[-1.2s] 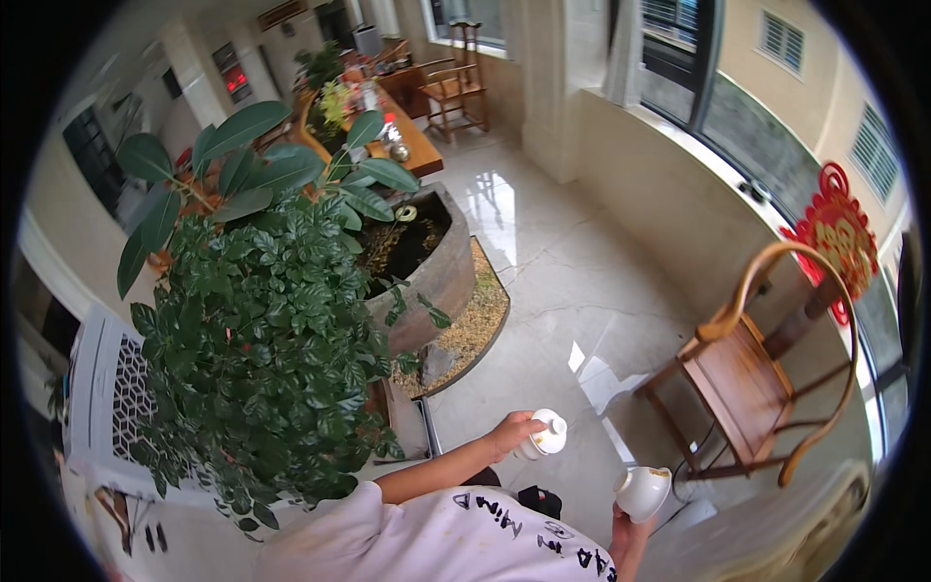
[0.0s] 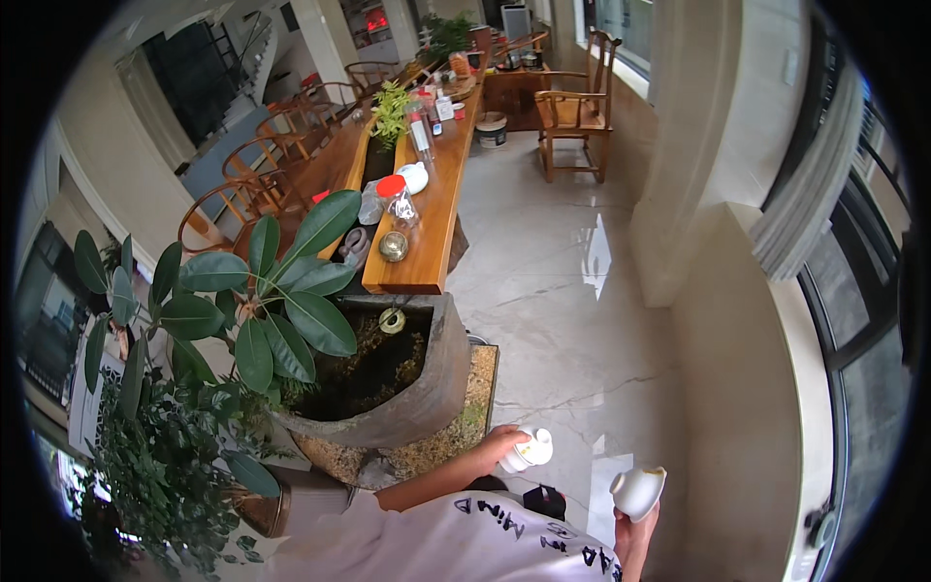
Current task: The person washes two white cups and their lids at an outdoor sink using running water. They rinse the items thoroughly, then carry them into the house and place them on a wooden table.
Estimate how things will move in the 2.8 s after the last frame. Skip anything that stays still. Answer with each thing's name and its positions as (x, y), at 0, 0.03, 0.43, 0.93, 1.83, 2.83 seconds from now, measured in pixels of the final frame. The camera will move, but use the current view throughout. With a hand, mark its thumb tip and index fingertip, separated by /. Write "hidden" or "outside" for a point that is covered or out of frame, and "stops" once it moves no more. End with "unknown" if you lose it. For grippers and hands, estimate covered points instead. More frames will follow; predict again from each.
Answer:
white cup with stacked lids: (527, 448) (529, 440) (533, 316) (534, 204) (505, 124) (489, 86)
white porcelain cup: (637, 492) (640, 478) (649, 323) (624, 212) (559, 114) (518, 79)
left hand: (528, 438)/(533, 440) (529, 429)/(535, 432) (529, 307)/(538, 312) (529, 197)/(535, 202) (500, 120)/(504, 124) (484, 84)/(487, 87)
right hand: (649, 484)/(643, 476) (651, 469)/(645, 462) (650, 318)/(645, 317) (625, 209)/(619, 209) (558, 112)/(555, 112) (518, 76)/(517, 79)

